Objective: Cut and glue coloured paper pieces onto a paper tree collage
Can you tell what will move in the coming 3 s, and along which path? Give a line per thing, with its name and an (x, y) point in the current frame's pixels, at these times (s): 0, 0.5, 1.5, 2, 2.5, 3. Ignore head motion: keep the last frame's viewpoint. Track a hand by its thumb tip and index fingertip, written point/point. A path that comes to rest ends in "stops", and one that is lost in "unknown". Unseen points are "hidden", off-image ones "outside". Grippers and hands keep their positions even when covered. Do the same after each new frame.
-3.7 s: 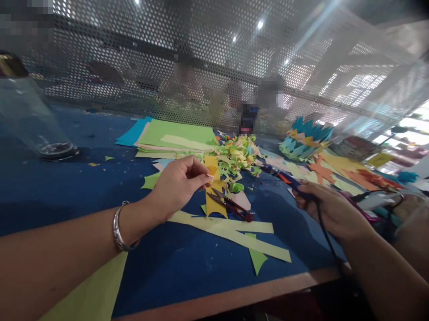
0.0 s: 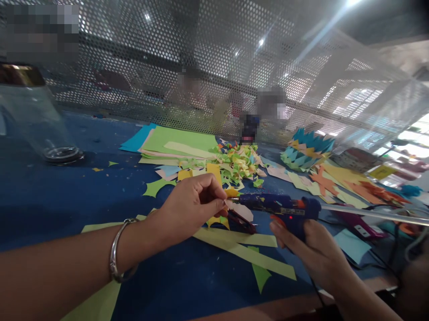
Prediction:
blue hot glue gun: (287, 207) (289, 208) (287, 189) (283, 198) stops
small yellow paper piece: (231, 193) (230, 193) (219, 185) (221, 190) (220, 187) (219, 186)
left hand: (229, 203)/(224, 201) (230, 200)/(223, 200) (225, 191)/(218, 180) (228, 195)/(220, 187) (226, 193)/(216, 184) (225, 191)/(214, 182)
right hand: (269, 222)/(284, 250) (271, 222)/(285, 248) (284, 193)/(295, 206) (283, 204)/(303, 218) (258, 176)/(266, 184) (259, 173)/(266, 179)

